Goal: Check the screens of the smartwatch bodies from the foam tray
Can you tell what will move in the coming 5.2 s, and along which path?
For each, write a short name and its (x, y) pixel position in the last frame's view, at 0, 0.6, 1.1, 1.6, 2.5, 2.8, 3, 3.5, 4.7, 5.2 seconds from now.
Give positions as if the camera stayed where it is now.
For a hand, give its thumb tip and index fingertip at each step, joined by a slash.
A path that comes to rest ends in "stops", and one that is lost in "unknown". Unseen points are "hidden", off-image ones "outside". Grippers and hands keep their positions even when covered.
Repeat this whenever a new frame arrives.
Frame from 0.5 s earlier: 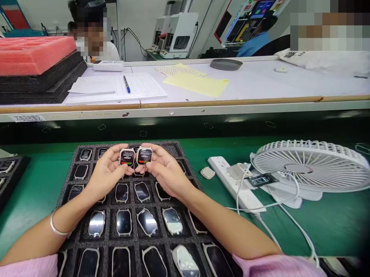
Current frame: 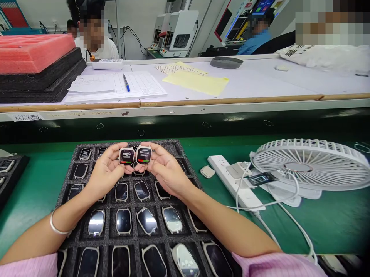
silver smartwatch body: (127, 156) (126, 156) (126, 156) (129, 158) (129, 158) (127, 155) (128, 153) (121, 76) (110, 110) (123, 150)
silver smartwatch body: (143, 155) (144, 155) (143, 155) (145, 155) (145, 156) (143, 153) (143, 151) (149, 73) (148, 102) (141, 153)
left hand: (129, 168)/(127, 146) (131, 166)/(127, 147) (132, 164)/(126, 147) (131, 163)/(129, 147) (127, 162)/(128, 148) (127, 162)/(128, 144) (126, 162)/(127, 140) (117, 90)/(120, 49) (126, 123)/(111, 85) (130, 160)/(123, 136)
right hand: (146, 167)/(141, 145) (145, 167)/(141, 146) (143, 165)/(141, 145) (141, 163)/(142, 146) (142, 165)/(142, 147) (144, 165)/(140, 145) (144, 151)/(140, 141) (159, 53)/(149, 47) (147, 119)/(141, 80) (143, 163)/(137, 142)

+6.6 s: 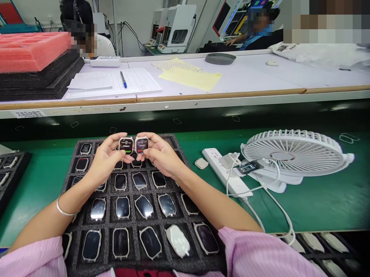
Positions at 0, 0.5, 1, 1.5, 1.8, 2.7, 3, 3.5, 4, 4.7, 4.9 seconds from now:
silver smartwatch body: (126, 145) (125, 144) (124, 144) (124, 145) (125, 145) (125, 145) (124, 145) (123, 145) (126, 146) (127, 149) (128, 152)
left hand: (127, 151)/(126, 135) (129, 151)/(125, 134) (129, 150)/(123, 133) (129, 151)/(124, 135) (129, 151)/(125, 136) (129, 155)/(125, 136) (128, 153)/(124, 135) (130, 152)/(124, 135) (129, 151)/(126, 137) (127, 153)/(126, 140) (127, 148)/(128, 143)

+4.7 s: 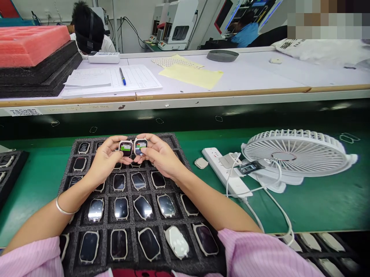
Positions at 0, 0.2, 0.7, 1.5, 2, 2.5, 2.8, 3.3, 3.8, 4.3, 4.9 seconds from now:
silver smartwatch body: (125, 148) (127, 152) (122, 143) (150, 142) stops
silver smartwatch body: (140, 147) (142, 149) (143, 140) (166, 142) stops
silver smartwatch body: (79, 164) (79, 164) (79, 164) (79, 164) (77, 166) (110, 162) (114, 157) (116, 143) (109, 157) (112, 159) (113, 159)
silver smartwatch body: hidden hidden hidden hidden (95, 165) (132, 156) (130, 155) (133, 144) (130, 156) stops
left hand: (125, 153)/(125, 140) (126, 148)/(126, 143) (128, 153)/(122, 136) (131, 146)/(129, 132) (84, 163)/(78, 163) (131, 159)/(128, 152) (125, 158)/(123, 150) (127, 150)/(123, 140) (124, 155)/(120, 144) stops
right hand: (138, 150)/(138, 139) (137, 147)/(138, 142) (143, 148)/(141, 130) (161, 142)/(155, 130) (91, 168)/(96, 161) (127, 155)/(126, 152) (131, 159)/(127, 146) (137, 147)/(129, 137) (135, 160)/(125, 146) (137, 162)/(127, 147) (138, 162)/(126, 146)

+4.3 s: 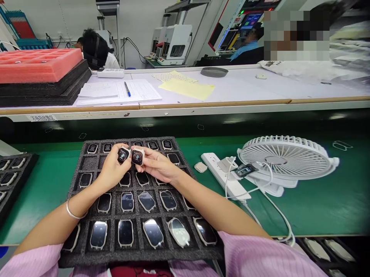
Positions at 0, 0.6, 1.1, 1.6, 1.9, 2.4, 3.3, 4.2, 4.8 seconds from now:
silver smartwatch body: (123, 155) (123, 155) (124, 155) (124, 154) (124, 154) (124, 153) (131, 154) stops

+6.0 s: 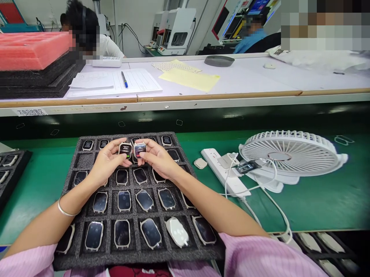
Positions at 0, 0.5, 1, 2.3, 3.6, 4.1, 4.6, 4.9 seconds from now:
silver smartwatch body: (140, 150) (143, 166) hidden (142, 145) (141, 146) stops
right hand: (137, 154)/(136, 144) (149, 186)/(138, 149) unknown

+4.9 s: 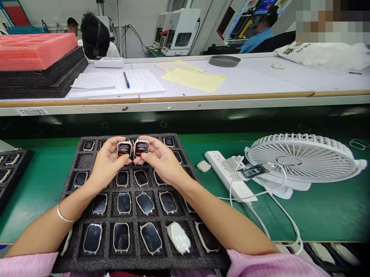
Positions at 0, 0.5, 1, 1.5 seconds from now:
silver smartwatch body: (124, 149) (130, 153) (129, 152) (125, 133)
silver smartwatch body: (141, 148) (144, 151) (143, 151) (141, 132)
left hand: (132, 155)/(125, 140) (131, 154)/(129, 143) (129, 157)/(128, 143) (125, 140)/(125, 122)
right hand: (140, 156)/(139, 140) (139, 154)/(140, 143) (140, 158)/(139, 143) (144, 123)/(137, 122)

